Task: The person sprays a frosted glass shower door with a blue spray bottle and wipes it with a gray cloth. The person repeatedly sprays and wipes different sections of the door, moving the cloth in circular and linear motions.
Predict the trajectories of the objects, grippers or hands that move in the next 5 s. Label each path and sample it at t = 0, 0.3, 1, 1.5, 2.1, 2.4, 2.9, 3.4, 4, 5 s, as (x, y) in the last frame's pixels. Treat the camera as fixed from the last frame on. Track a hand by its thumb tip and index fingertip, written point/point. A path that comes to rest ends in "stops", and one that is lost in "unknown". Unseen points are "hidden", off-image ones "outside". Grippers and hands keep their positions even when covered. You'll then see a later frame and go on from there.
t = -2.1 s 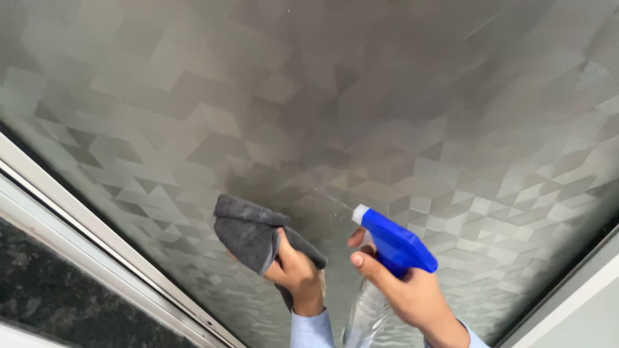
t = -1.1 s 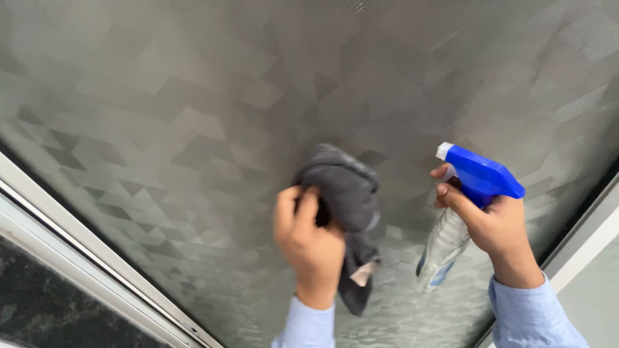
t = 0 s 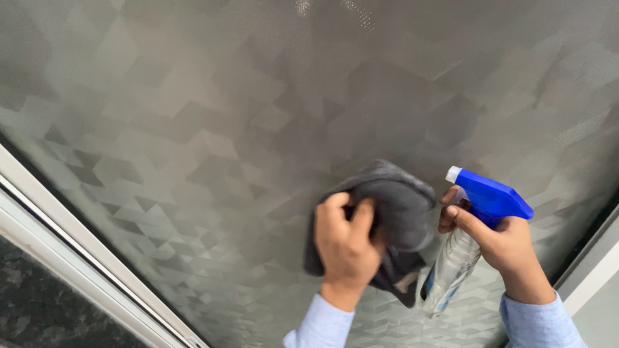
gray cloth: (387, 217) (258, 234) (301, 199) (427, 191) (245, 225) (211, 238) (201, 253) (164, 260) (112, 287) (124, 249)
clear spray bottle with blue head: (466, 237) (466, 239) (462, 241) (463, 243) (450, 253) (434, 256) (355, 260) (291, 267) (222, 278) (324, 275)
left hand: (382, 217)/(369, 195) (268, 233)/(244, 217) (319, 202)/(286, 192) (427, 200)/(410, 175) (269, 216)/(237, 207) (239, 221)/(224, 213) (228, 233)/(228, 227) (194, 235)/(191, 230) (134, 262)/(139, 257) (148, 230)/(139, 222)
right hand: (451, 211)/(450, 200) (446, 215)/(445, 202) (438, 220)/(436, 208) (461, 218)/(452, 201) (442, 228)/(430, 220) (432, 234)/(422, 221) (348, 237)/(341, 221) (275, 245)/(270, 241) (203, 259)/(203, 258) (335, 248)/(327, 236)

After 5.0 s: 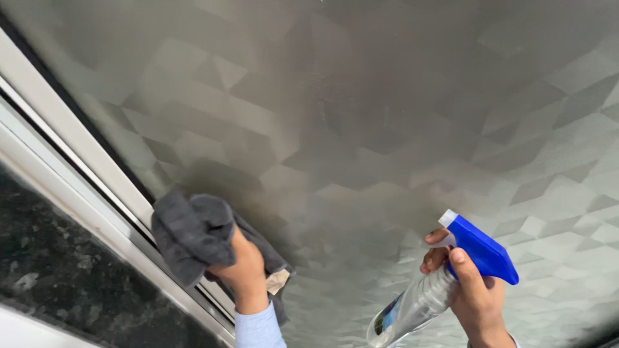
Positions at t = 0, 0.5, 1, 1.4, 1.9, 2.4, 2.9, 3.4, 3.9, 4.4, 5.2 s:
gray cloth: (203, 238) (385, 237) (201, 248) (243, 233) (335, 223) (198, 238) (335, 220) (338, 215) (208, 242) (348, 217) (448, 209)
clear spray bottle with blue head: (440, 285) (446, 286) (448, 286) (451, 286) (438, 263) (427, 264) (437, 265) (477, 263) (487, 287) (525, 281) (584, 272)
left hand: (227, 218)/(216, 208) (383, 234)/(372, 224) (220, 220)/(211, 210) (261, 215)/(250, 204) (330, 206)/(318, 189) (225, 216)/(215, 207) (365, 206)/(312, 190) (347, 207)/(324, 191) (235, 212)/(178, 234) (369, 192)/(327, 182) (473, 200)/(432, 176)
right hand: (457, 254)/(438, 238) (454, 250)/(441, 231) (455, 251)/(437, 238) (457, 249)/(438, 234) (429, 238)/(417, 224) (417, 232)/(407, 208) (431, 232)/(418, 225) (469, 230)/(454, 224) (479, 249)/(463, 240) (522, 244)/(504, 222) (598, 240)/(567, 228)

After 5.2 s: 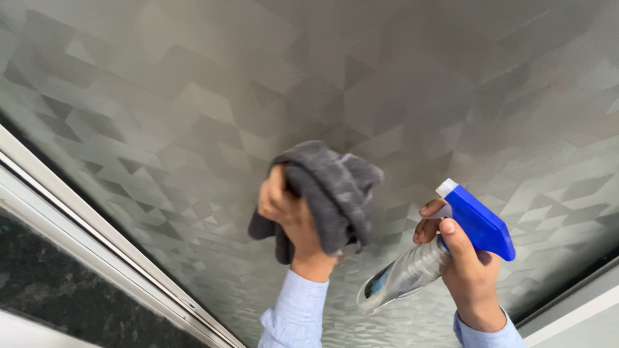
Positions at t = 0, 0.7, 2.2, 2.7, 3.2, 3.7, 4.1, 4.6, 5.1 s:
gray cloth: (324, 193) (203, 231) (313, 249) (314, 199) (319, 181) (411, 182) (413, 190) (470, 187) (557, 210)
clear spray bottle with blue head: (435, 253) (428, 250) (404, 252) (421, 234) (433, 231) (434, 264) (433, 245) (368, 265) (341, 239)
left hand: (349, 186)/(310, 162) (226, 205)/(217, 195) (330, 234)/(303, 216) (343, 185)/(302, 165) (361, 186)/(314, 150) (428, 215)/(420, 172) (414, 283)/(401, 220) (395, 262)/(373, 249) (361, 228)/(354, 218)
right hand: (446, 225)/(431, 214) (431, 219)/(421, 207) (401, 225)/(397, 206) (429, 203)/(423, 183) (429, 207)/(423, 189) (464, 245)/(438, 215) (450, 245)/(439, 187) (432, 215)/(483, 182) (465, 201)/(579, 202)

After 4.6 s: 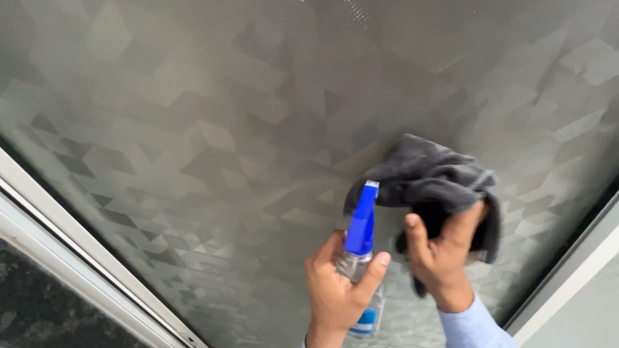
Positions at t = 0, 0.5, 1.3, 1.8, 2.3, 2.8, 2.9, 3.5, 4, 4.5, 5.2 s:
gray cloth: (437, 189) (508, 201) (543, 182) (538, 177) (554, 179) (449, 191) (442, 190) (594, 172) (565, 163) (466, 203) (607, 202)
clear spray bottle with blue head: (360, 263) (335, 244) (330, 240) (334, 239) (339, 237) (347, 234) (349, 236) (349, 239) (352, 235) (351, 237) (360, 240)
left hand: (382, 257)/(363, 248) (351, 233)/(344, 225) (344, 229)/(340, 223) (343, 230)/(341, 224) (349, 228)/(348, 222) (363, 221)/(359, 217) (362, 221)/(358, 215) (362, 218)/(359, 215) (368, 218)/(364, 218) (365, 219)/(361, 216) (374, 223)/(369, 219)
right hand: (410, 216)/(447, 183) (438, 203)/(521, 192) (485, 176)/(534, 165) (513, 179)/(528, 173) (501, 179)/(525, 164) (385, 205)/(388, 180) (381, 209)/(380, 184) (545, 161)/(596, 147) (507, 147)/(546, 136) (417, 216)/(425, 197) (540, 193)/(610, 172)

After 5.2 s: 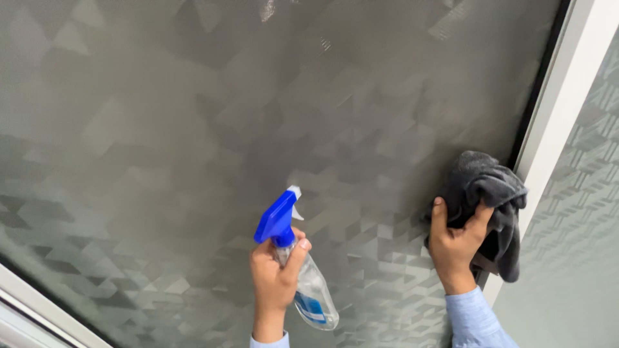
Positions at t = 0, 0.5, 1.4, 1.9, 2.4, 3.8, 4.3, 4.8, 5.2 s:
gray cloth: (484, 203) (472, 204) (337, 219) (344, 227) (353, 217) (334, 209) (318, 238) (327, 239) (375, 213)
clear spray bottle with blue head: (293, 259) (299, 271) (329, 271) (353, 280) (391, 257) (377, 265) (424, 271) (440, 278) (462, 281)
left hand: (304, 242)/(300, 239) (309, 257)/(305, 250) (356, 276)/(340, 252) (363, 292)/(343, 248) (380, 297)/(346, 231) (362, 241)/(331, 212) (350, 221)/(308, 200) (353, 217)/(327, 196) (395, 198)/(355, 172)
right hand: (438, 200)/(482, 178) (426, 202)/(460, 185) (323, 284)/(334, 220) (344, 281)/(357, 236) (388, 255)/(383, 213) (383, 241)/(360, 218) (433, 242)/(411, 229) (445, 244)/(426, 245) (474, 250)/(447, 244)

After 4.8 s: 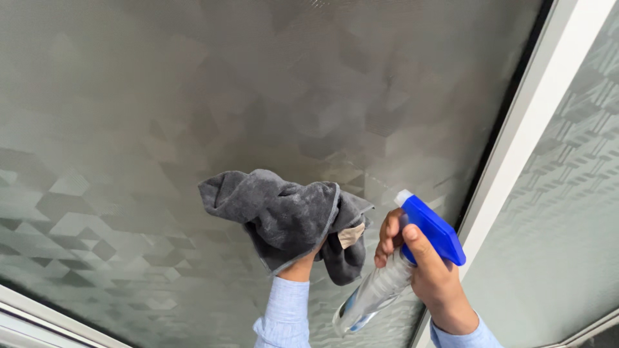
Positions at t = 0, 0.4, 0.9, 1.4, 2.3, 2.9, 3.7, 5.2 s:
gray cloth: (288, 217) (339, 190) (405, 166) (299, 200) (424, 160) hidden hidden (260, 244)
clear spray bottle with blue head: (401, 263) (425, 265) (440, 265) (437, 267) (473, 254) (471, 256) (492, 251) (303, 251)
left hand: (315, 194)/(291, 170) (362, 174)/(318, 144) (391, 169)/(373, 132) (307, 178)/(272, 154) (440, 163)/(404, 123) unknown
right hand: (409, 227)/(390, 226) (440, 233)/(414, 224) (460, 232)/(433, 222) (451, 236)/(424, 226) (499, 222)/(466, 211) (495, 223)/(461, 212) (516, 220)/(481, 209) (291, 240)/(287, 225)

